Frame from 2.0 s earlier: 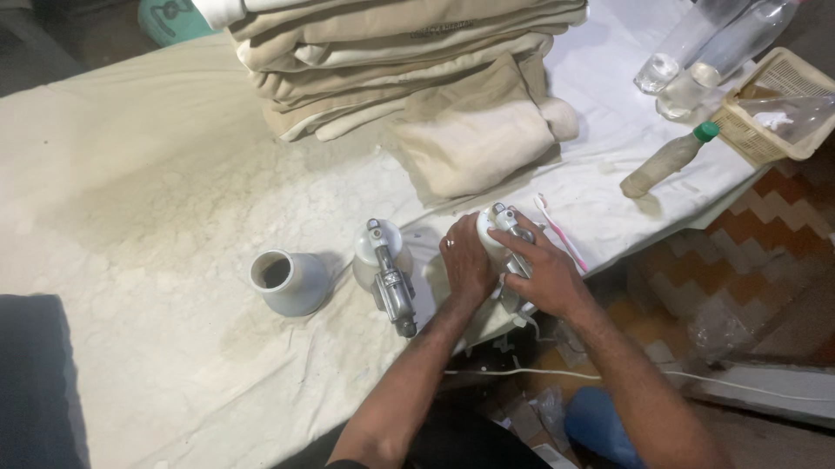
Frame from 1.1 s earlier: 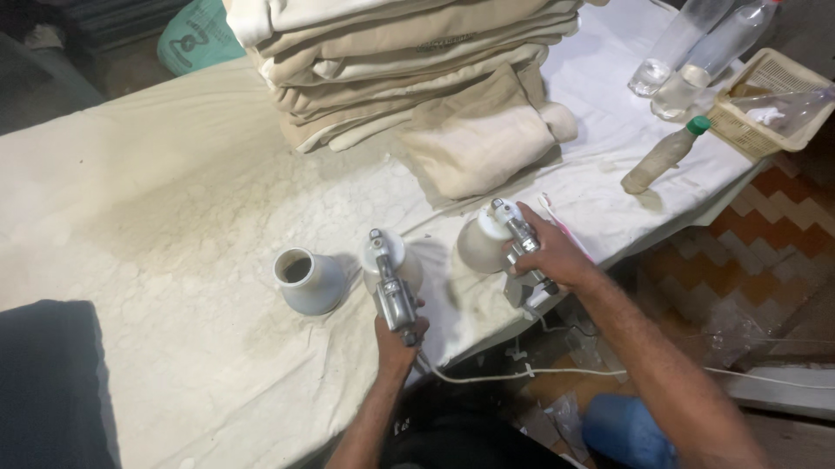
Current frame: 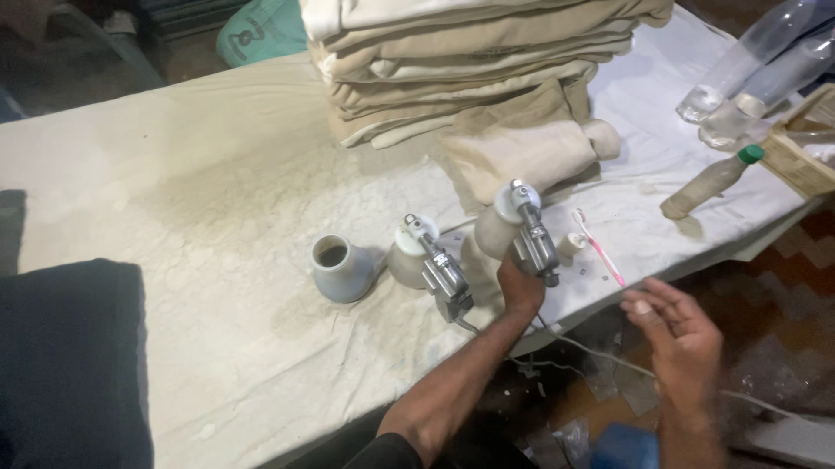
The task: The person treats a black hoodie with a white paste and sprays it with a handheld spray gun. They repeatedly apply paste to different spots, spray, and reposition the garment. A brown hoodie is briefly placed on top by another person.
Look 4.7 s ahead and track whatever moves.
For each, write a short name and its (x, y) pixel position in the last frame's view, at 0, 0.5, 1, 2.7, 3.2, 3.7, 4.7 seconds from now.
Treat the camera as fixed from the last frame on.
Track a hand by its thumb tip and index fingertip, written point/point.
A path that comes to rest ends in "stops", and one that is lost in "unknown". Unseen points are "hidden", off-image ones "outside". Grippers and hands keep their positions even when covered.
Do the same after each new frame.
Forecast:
spray gun with white lid: (429, 266) (431, 271) (441, 264) hidden hidden (453, 269) (453, 269)
small white paste bottle: hidden hidden hidden (756, 189) (756, 189) (762, 205) (472, 367)
left hand: (547, 258)/(524, 227) (500, 399)/(502, 393) (441, 277)/(422, 233) unknown
right hand: (638, 304)/(645, 281) (448, 305)/(452, 246) (430, 297)/(419, 255) outside (810, 202)/outside (732, 213)/(742, 204) (467, 358)/(483, 344)

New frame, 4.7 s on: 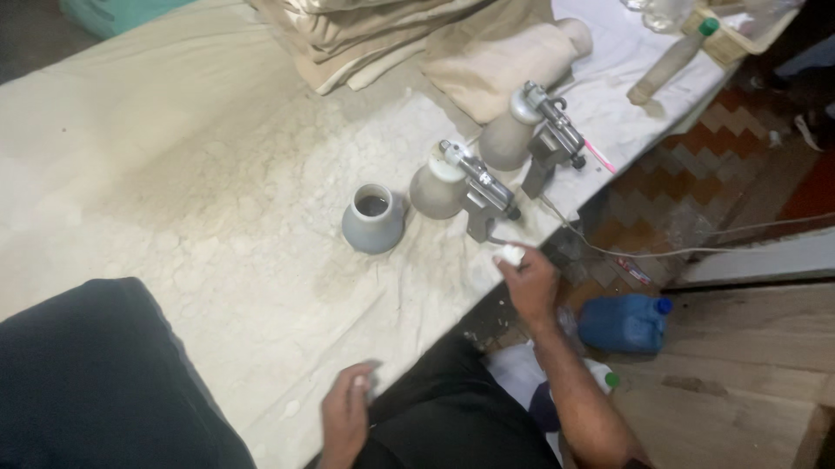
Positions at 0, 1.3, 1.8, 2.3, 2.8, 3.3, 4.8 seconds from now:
black hoodie: (111, 388) outside (124, 444) outside (197, 411) (178, 429) outside
left hand: (360, 375)/(370, 365) (239, 365)/(190, 352) (254, 426)/(232, 395) outside (108, 462)/(53, 468) (366, 442)/(338, 389) outside
right hand: (495, 256)/(505, 240) (408, 263)/(416, 228) (346, 350)/(347, 316) (335, 321)/(338, 308) (400, 312)/(403, 302) (402, 387)/(396, 397) (368, 249)/(328, 238)

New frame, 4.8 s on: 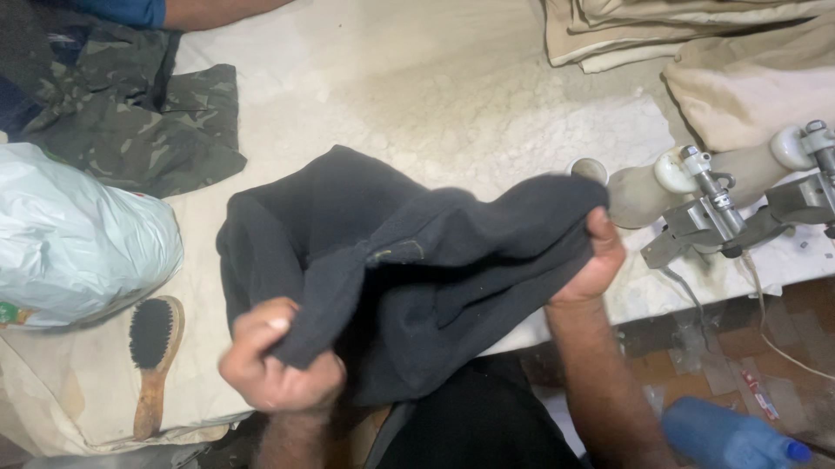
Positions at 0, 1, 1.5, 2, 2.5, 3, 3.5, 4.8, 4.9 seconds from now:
black hoodie: (391, 280) (486, 339) (496, 268) (472, 255) (469, 248) (479, 254) (473, 240) (464, 241) (464, 243)
left hand: (315, 324)/(284, 321) (482, 296)/(478, 286) (519, 165)/(516, 163) (508, 164)/(494, 160) (532, 198)/(513, 174) (471, 185)/(462, 185) (477, 184)/(480, 174) (534, 159)/(532, 160) (523, 170)/(516, 179)
right hand: (602, 215)/(562, 190) (625, 366)/(551, 296) (627, 223)/(606, 198) (565, 145)/(572, 145) (544, 156)/(559, 147) (580, 159)/(561, 152) (565, 149)/(558, 152) (599, 148)/(549, 142) (582, 144)/(534, 149)

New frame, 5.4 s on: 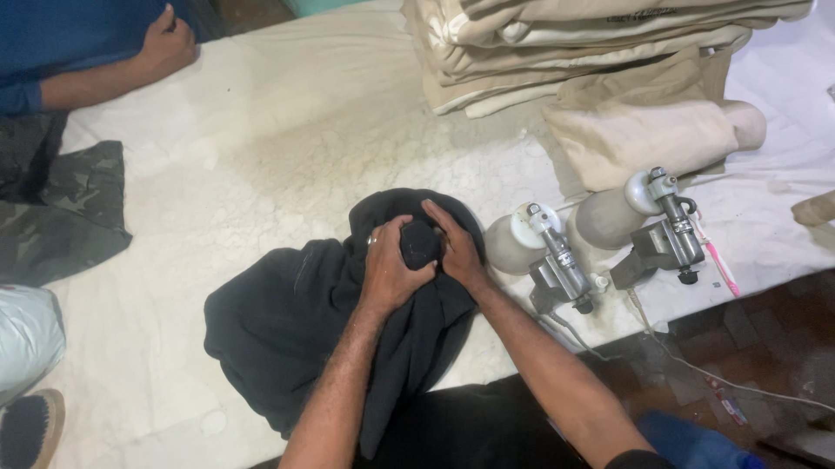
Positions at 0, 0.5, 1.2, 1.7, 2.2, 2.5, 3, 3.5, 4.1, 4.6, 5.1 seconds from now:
small white paste bottle: hidden hidden hidden hidden hidden (616, 304) (590, 334) (459, 250) (453, 249) (441, 242) (444, 246)
left hand: (433, 266)/(407, 217) (441, 262)/(419, 224) (446, 268)/(419, 226) (444, 270)/(411, 228) (440, 270)/(395, 207) (438, 258)/(408, 219) (441, 263)/(404, 227) stops
right hand: (433, 228)/(422, 190) (459, 258)/(448, 222) (502, 280)/(475, 284) (333, 383)/(325, 368) (496, 370)/(497, 351) (597, 293)/(626, 277) (582, 340)/(585, 313) (457, 262)/(455, 237) (454, 260)/(445, 243) (447, 253)/(432, 237) (442, 254)/(430, 238)

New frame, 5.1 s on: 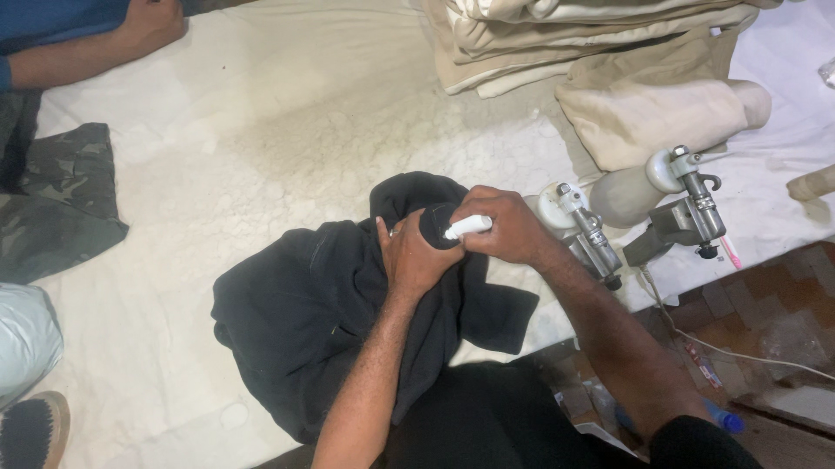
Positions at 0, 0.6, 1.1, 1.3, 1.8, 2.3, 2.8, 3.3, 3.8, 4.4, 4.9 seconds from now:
small white paste bottle: (470, 227) (466, 220) (479, 218) (466, 220) (462, 214) (472, 212) (471, 212) (682, 278) (638, 271) (622, 251) (613, 252)
black hoodie: (357, 309) (357, 307) (358, 306) (358, 306) (356, 307) (356, 306) (356, 305) (349, 311) (362, 292) (366, 307) (356, 308)
left hand: (465, 248)/(429, 212) (465, 247)/(431, 213) (465, 245)/(425, 211) (464, 243)/(424, 211) (467, 245)/(425, 212) (467, 247)/(426, 210) (467, 248)/(426, 210) (464, 258)/(419, 198) (449, 238)/(428, 202) (453, 242)/(406, 193) (450, 242)/(416, 205)
right hand: (465, 235)/(453, 219) (459, 231)/(451, 215) (470, 226)/(469, 208) (458, 226)/(455, 209) (458, 223)/(453, 204) (464, 220)/(461, 201) (465, 218)/(463, 200) (672, 290)/(681, 272) (618, 263)/(638, 251) (601, 252)/(616, 240) (595, 281)/(614, 260)

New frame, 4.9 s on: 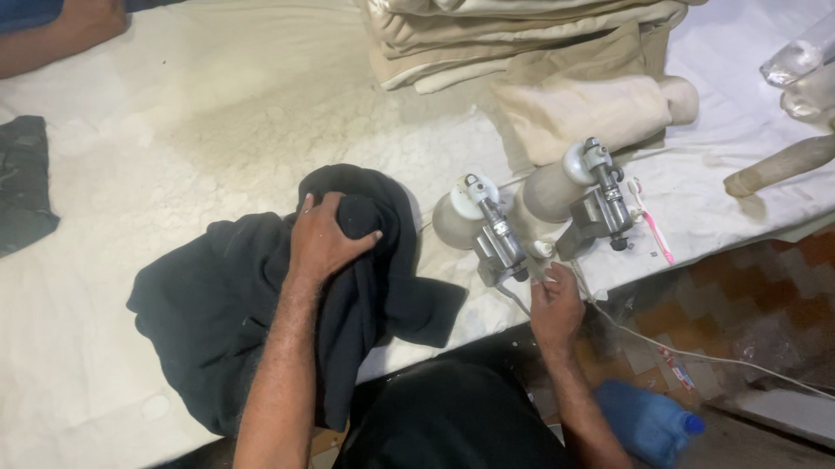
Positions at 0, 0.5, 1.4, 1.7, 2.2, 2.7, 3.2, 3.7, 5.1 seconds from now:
spray gun with white lid: (481, 225) (480, 225) (488, 257) (489, 362) (482, 389) (476, 389) (471, 391) (472, 389) (478, 393)
left hand: (376, 237)/(345, 201) (388, 245)/(356, 194) (385, 232)/(350, 191) (391, 248)/(359, 204) (396, 265)/(368, 219) stops
right hand: (530, 278)/(550, 258) (469, 250)/(472, 237) (491, 286)/(501, 270) (504, 395)/(524, 363) (482, 421)/(498, 387) (476, 424)/(494, 389) (474, 423)/(489, 390) (474, 423)/(491, 394) (475, 425)/(490, 399)

